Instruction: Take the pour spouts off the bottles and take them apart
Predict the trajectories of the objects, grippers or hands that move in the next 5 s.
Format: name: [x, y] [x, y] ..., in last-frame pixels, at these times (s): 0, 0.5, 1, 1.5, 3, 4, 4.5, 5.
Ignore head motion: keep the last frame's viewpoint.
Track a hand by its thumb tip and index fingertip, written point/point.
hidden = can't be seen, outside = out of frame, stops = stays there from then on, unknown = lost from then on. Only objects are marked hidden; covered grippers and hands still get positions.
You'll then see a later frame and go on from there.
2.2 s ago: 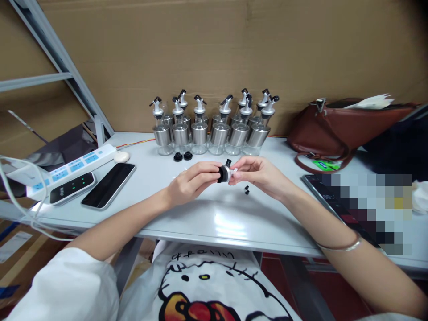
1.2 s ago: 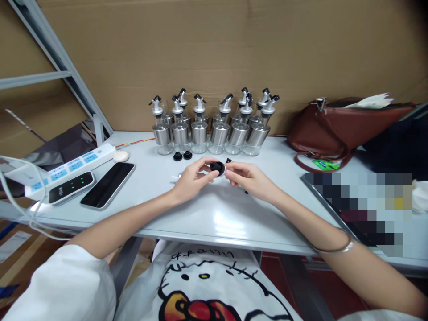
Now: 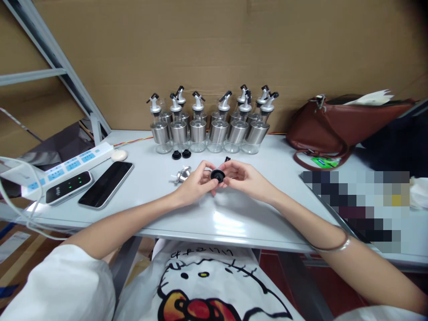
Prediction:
silver pour spout with black stopper: [219, 177] [218, 179] [218, 186] [218, 187] [218, 182] [217, 181] [214, 179] [213, 177]
black spout lever: [228, 159] [228, 159] [228, 159] [228, 159] [228, 162] [230, 170] [223, 166] [221, 166]
left hand: [223, 181]/[215, 173] [223, 183]/[214, 177] [217, 193]/[213, 183] [216, 195]/[214, 187] [222, 191]/[226, 184] [214, 189]/[223, 186] [220, 188]/[219, 170] [220, 185]/[218, 161]
right hand: [221, 184]/[219, 173] [220, 186]/[220, 176] [219, 193]/[225, 183] [220, 194]/[225, 184] [232, 174]/[226, 169] [237, 173]/[237, 177] [225, 172]/[231, 174] [224, 174]/[230, 174]

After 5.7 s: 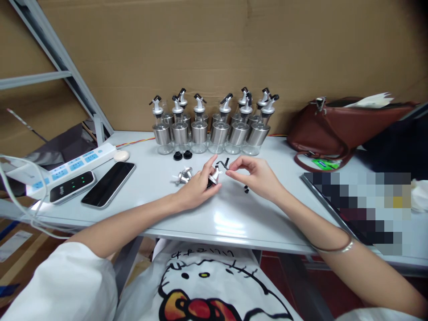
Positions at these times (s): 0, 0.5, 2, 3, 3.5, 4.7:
silver pour spout with black stopper: [214, 177] [215, 178] [220, 186] [222, 183] [248, 161] [252, 157]
black spout lever: [222, 165] [220, 170] [228, 180] [230, 178] [251, 152] [254, 146]
left hand: [220, 184]/[217, 154] [223, 186]/[219, 162] [230, 201]/[229, 172] [231, 195]/[225, 159] [206, 164]/[207, 140] [169, 116]/[163, 113]
right hand: [225, 173]/[230, 174] [224, 178]/[227, 179] [231, 187]/[220, 176] [228, 178]/[220, 179] [249, 144]/[245, 158] [247, 146]/[240, 133]

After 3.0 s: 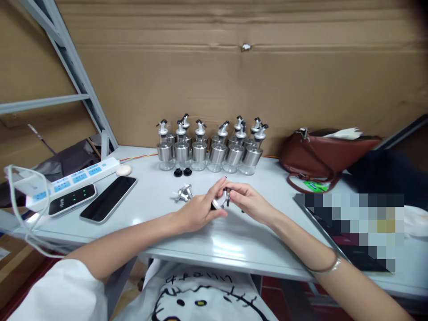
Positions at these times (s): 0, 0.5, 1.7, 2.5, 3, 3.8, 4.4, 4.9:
silver pour spout with black stopper: [220, 201] [243, 182] [248, 178] [260, 170] [255, 170] [245, 190] stops
black spout lever: [227, 196] [246, 173] [249, 168] [261, 163] [271, 160] [262, 181] [259, 175] [248, 169]
glass bottle with steel sleeve: [171, 144] [171, 144] hidden [164, 123] [217, 207] [224, 220] stops
left hand: [228, 213]/[223, 178] [205, 182]/[207, 161] [173, 136]/[167, 133] [165, 100]/[156, 97] [223, 198]/[221, 187] [230, 253]/[240, 224] [231, 249]/[236, 227] [232, 250]/[235, 228]
right hand: [226, 197]/[219, 197] [244, 166]/[241, 178] [243, 168]/[236, 156] [258, 171]/[264, 155] [252, 181]/[254, 162] [229, 212]/[247, 193] [228, 207]/[246, 191] [229, 210]/[239, 187]

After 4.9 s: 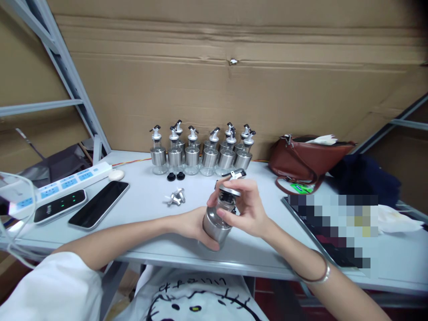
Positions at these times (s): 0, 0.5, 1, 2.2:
black spout lever: [233, 173] [236, 175] [238, 177] [232, 182]
left hand: [222, 251]/[225, 230] [221, 250]/[228, 229] [220, 250]/[230, 228] [224, 251]/[232, 210]
right hand: [217, 211]/[225, 189] [219, 206]/[227, 193] [218, 208]/[226, 195] [210, 219]/[222, 199]

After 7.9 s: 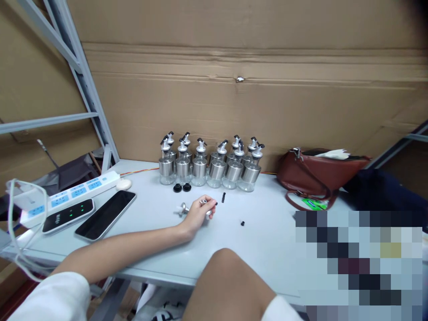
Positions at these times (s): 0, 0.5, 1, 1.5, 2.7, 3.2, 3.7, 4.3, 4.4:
silver pour spout body: [206, 207] [203, 203] [208, 208] [212, 209] [212, 212] [219, 195] [225, 192] [222, 206] [221, 206]
black ribbed stopper: [177, 188] [177, 188] [177, 188] [177, 188] [177, 188] [177, 186] [205, 191] [213, 206] [212, 206]
left hand: [219, 199]/[213, 207] [218, 201]/[212, 206] [220, 201]/[215, 209] [223, 219]/[216, 206] [224, 225]/[218, 203] [181, 185]/[181, 182] [202, 195]/[198, 190] [210, 210]/[203, 206] [209, 209]/[205, 207]

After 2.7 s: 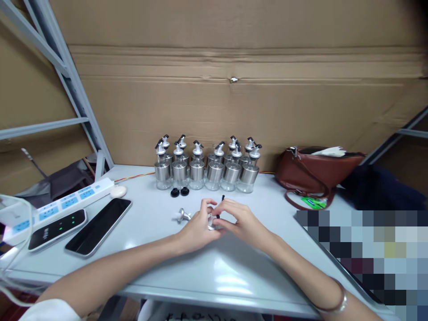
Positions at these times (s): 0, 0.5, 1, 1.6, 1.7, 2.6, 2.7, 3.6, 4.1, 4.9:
silver pour spout body: [211, 218] [218, 200] [223, 197] [221, 213] [221, 212] [216, 219] [217, 220] [217, 213] [216, 222] [218, 236]
black ribbed stopper: [175, 193] [175, 191] [203, 197] [212, 213] [211, 213] [210, 219] [211, 219] [212, 211] [215, 213] [218, 226]
small black spout cap: [218, 217] hidden hidden hidden hidden hidden hidden hidden [220, 236] [220, 255]
left hand: [225, 232]/[217, 207] [178, 190]/[178, 187] [200, 201]/[196, 196] [209, 218]/[202, 213] [208, 217]/[204, 214] [209, 226]/[210, 223] [209, 227]/[211, 225] [214, 221]/[207, 208] [217, 226]/[214, 208] [214, 241]/[217, 225]
right hand: [214, 220]/[214, 218] [226, 202]/[222, 201] [230, 202]/[225, 195] [226, 214]/[218, 211] [225, 215]/[218, 211] [220, 224]/[214, 220] [221, 224]/[214, 222] [218, 217]/[217, 223] [216, 226]/[213, 208] [220, 242]/[215, 228]

